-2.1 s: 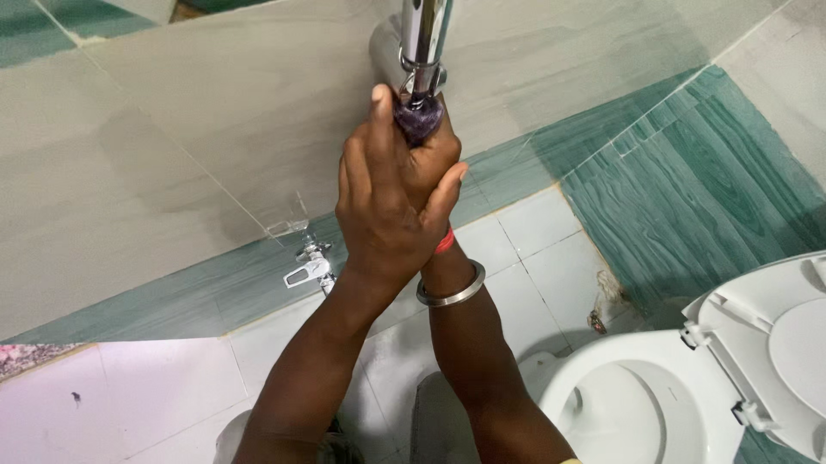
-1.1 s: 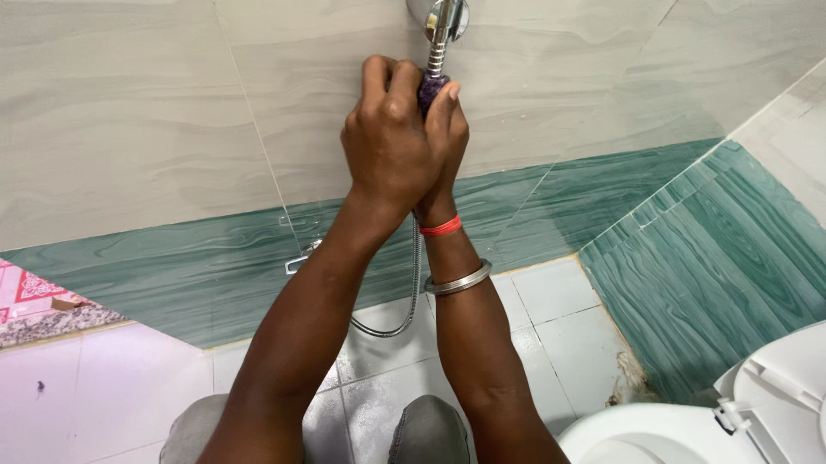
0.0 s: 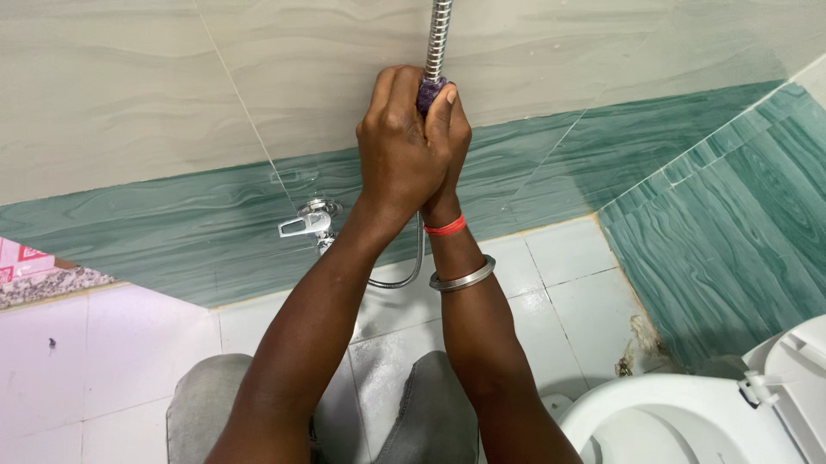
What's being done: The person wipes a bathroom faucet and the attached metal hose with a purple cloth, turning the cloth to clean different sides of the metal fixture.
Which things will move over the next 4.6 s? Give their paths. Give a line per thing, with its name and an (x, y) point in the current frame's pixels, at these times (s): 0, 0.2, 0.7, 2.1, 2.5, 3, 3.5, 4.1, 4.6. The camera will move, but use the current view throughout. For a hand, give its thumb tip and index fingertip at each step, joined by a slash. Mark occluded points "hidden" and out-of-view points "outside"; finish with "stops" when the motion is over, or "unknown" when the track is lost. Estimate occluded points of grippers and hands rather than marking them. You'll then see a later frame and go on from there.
purple checkered cloth: (430, 94) (429, 98) (432, 105) (429, 136) (435, 146) (428, 162) (430, 184) (430, 208) (420, 223)
flexible metal hose: (421, 245) (420, 245) (419, 242) (434, 103) (438, 115) (432, 138) (433, 161) (434, 181) (422, 197)
left hand: (450, 90)/(432, 89) (449, 91)/(429, 97) (452, 96)/(431, 108) (445, 126)/(425, 140) (445, 134)/(430, 148) (441, 153)/(424, 166) (443, 174)/(427, 186) (438, 200)/(425, 207) (431, 216)/(416, 220)
right hand: (424, 94)/(415, 111) (428, 99)/(414, 115) (417, 107)/(407, 119) (437, 140)/(400, 149) (412, 166)/(388, 170) (431, 170)/(404, 178) (415, 201)/(389, 205) (417, 214)/(396, 218) (425, 218)/(397, 223)

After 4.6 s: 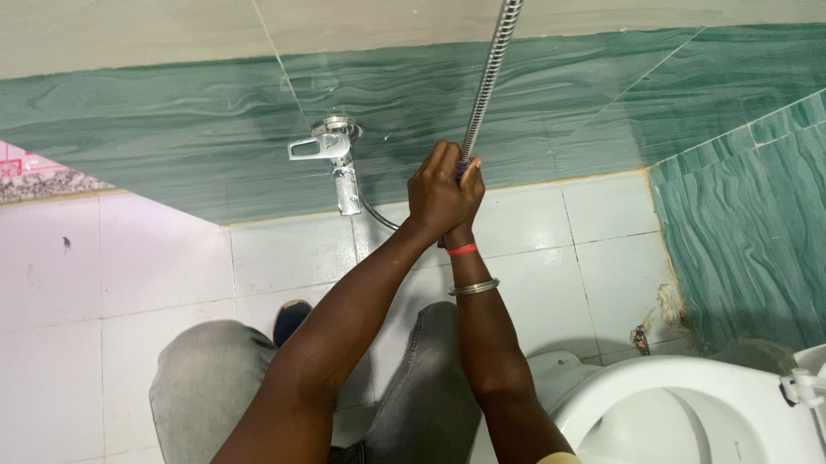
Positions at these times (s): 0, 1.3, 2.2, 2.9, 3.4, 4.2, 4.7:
purple checkered cloth: (462, 169) (422, 209) (412, 221) (381, 214) (371, 227) (382, 215) (358, 223)
flexible metal hose: (470, 139) (434, 180) (435, 187) (430, 191) (422, 195) (408, 191) (399, 222)
left hand: (479, 162)/(460, 164) (439, 207)/(418, 214) (425, 237)/(402, 229) (383, 221)/(400, 206) (382, 216)/(391, 209) (385, 219)/(393, 220) (346, 222)/(358, 227)
right hand: (467, 165)/(435, 167) (416, 206)/(406, 209) (410, 206)/(411, 216) (396, 208)/(396, 189) (394, 208)/(412, 188) (400, 215)/(380, 228) (393, 253)/(367, 267)

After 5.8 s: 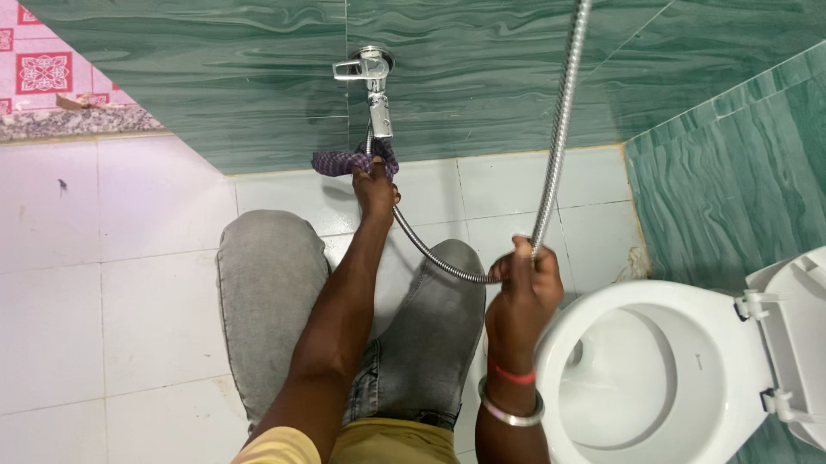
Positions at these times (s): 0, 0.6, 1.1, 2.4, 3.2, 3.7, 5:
purple checkered cloth: (357, 162) (371, 175) (370, 174) (340, 127) (366, 145) (384, 180) (507, 317)
flexible metal hose: (542, 226) (526, 188) (489, 202) (498, 202) (497, 201) (496, 198) (542, 296)
left hand: (378, 160)/(374, 169) (376, 166)/(377, 179) (391, 163)/(388, 174) (372, 139)/(369, 137) (377, 137)/(372, 137) (382, 159)/(383, 179) (512, 307)/(520, 338)
right hand: (525, 250)/(513, 243) (443, 209)/(477, 190) (388, 223)/(404, 206) (382, 271)/(410, 233) (380, 275)/(401, 237) (389, 255)/(409, 230) (426, 219)/(455, 193)

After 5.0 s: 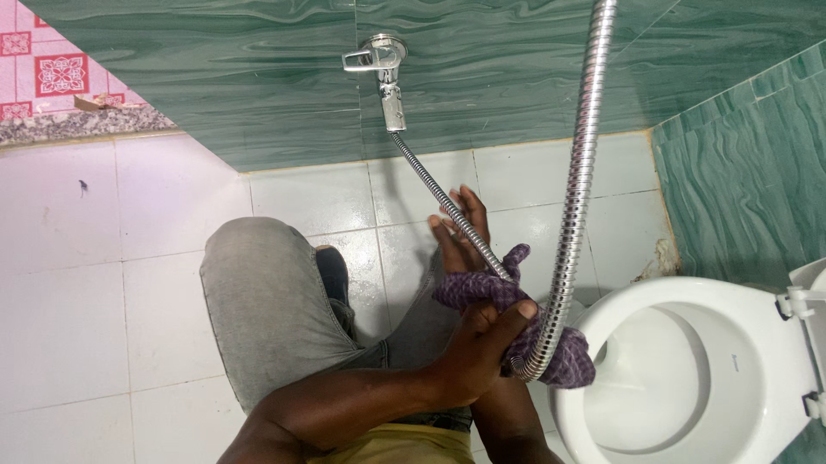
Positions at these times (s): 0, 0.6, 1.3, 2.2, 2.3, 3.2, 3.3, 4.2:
purple checkered cloth: (519, 320) (554, 362) (450, 162) (420, 118) (428, 109) (385, 127) (387, 131) (388, 124)
flexible metal hose: (559, 303) (549, 285) (522, 183) (460, 20) stops
left hand: (526, 310)/(532, 343) (526, 295)/(539, 333) (479, 135)/(454, 182) (383, 121)/(369, 107) (355, 89)/(359, 90) (385, 143)/(379, 115) (368, 142)/(367, 112) (299, 108)/(295, 107)
right hand: (440, 211)/(471, 185) (433, 227)/(423, 215) (468, 198)/(445, 196) (456, 107)/(456, 96) (480, 105)/(480, 95) (415, 137)/(413, 122) (423, 133)/(423, 122) (467, 114)/(476, 107)

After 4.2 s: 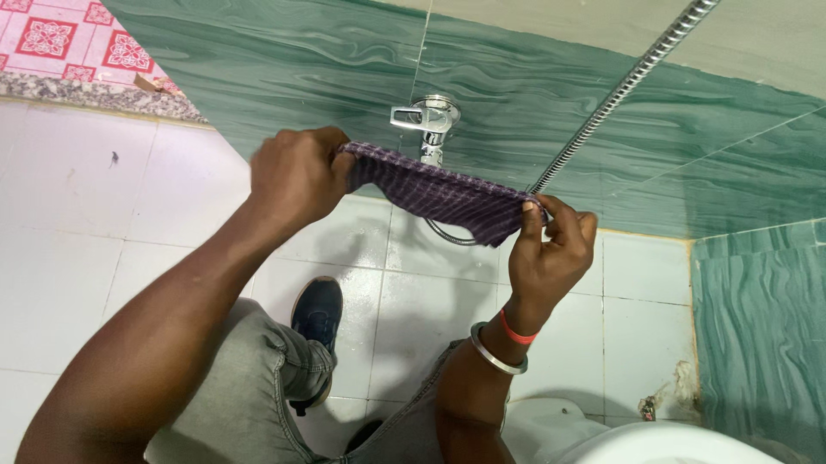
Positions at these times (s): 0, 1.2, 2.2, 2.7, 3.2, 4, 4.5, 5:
purple checkered cloth: (439, 193) (396, 103) (394, 126) (398, 95) (429, 127) (437, 145) (433, 146) (420, 145)
left hand: (348, 156)/(344, 154) (374, 136)/(358, 72) (385, 109)/(369, 111) (424, 154)/(426, 107) (444, 142)/(430, 109) (448, 138)/(434, 112) (444, 141)/(445, 100) (431, 145)/(411, 103)
right hand: (527, 201)/(539, 197) (375, 135)/(380, 100) (377, 140)/(403, 103) (406, 140)/(428, 98) (390, 173)/(451, 119) (382, 177)/(465, 128) (368, 194)/(442, 126) (364, 200)/(440, 118)

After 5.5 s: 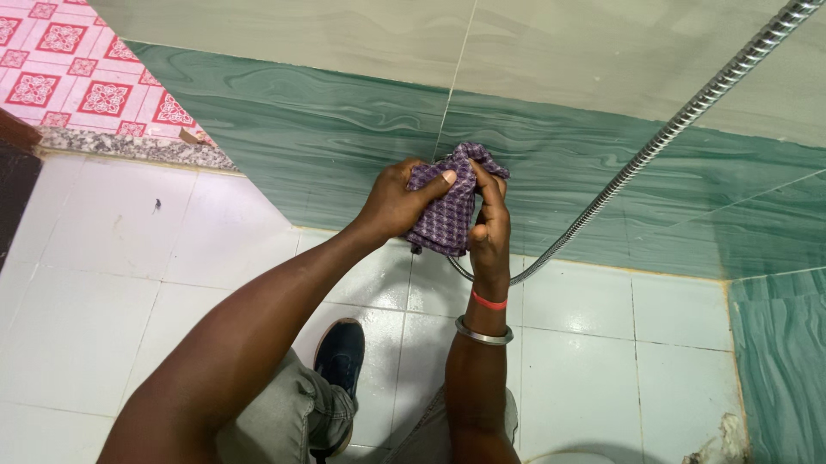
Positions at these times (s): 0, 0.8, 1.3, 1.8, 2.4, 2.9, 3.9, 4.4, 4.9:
purple checkered cloth: (447, 204) (443, 190) (429, 183) (429, 177) (456, 199) (448, 206) (453, 207) (451, 218) (468, 198)
left hand: (452, 176)/(440, 179) (434, 178)/(436, 196) (420, 170)/(425, 162) (411, 177)/(419, 173) (439, 214)/(429, 198) (432, 188)/(434, 196) (446, 206)/(450, 211) (428, 200)/(419, 183) (417, 178)/(415, 167)
right hand: (483, 235)/(470, 162) (418, 204)/(475, 157) (416, 206)/(442, 169) (413, 205)/(429, 174) (452, 224)/(453, 224) (432, 214)/(479, 180) (427, 228)/(479, 184) (457, 213)/(500, 182) (461, 204)/(530, 170)

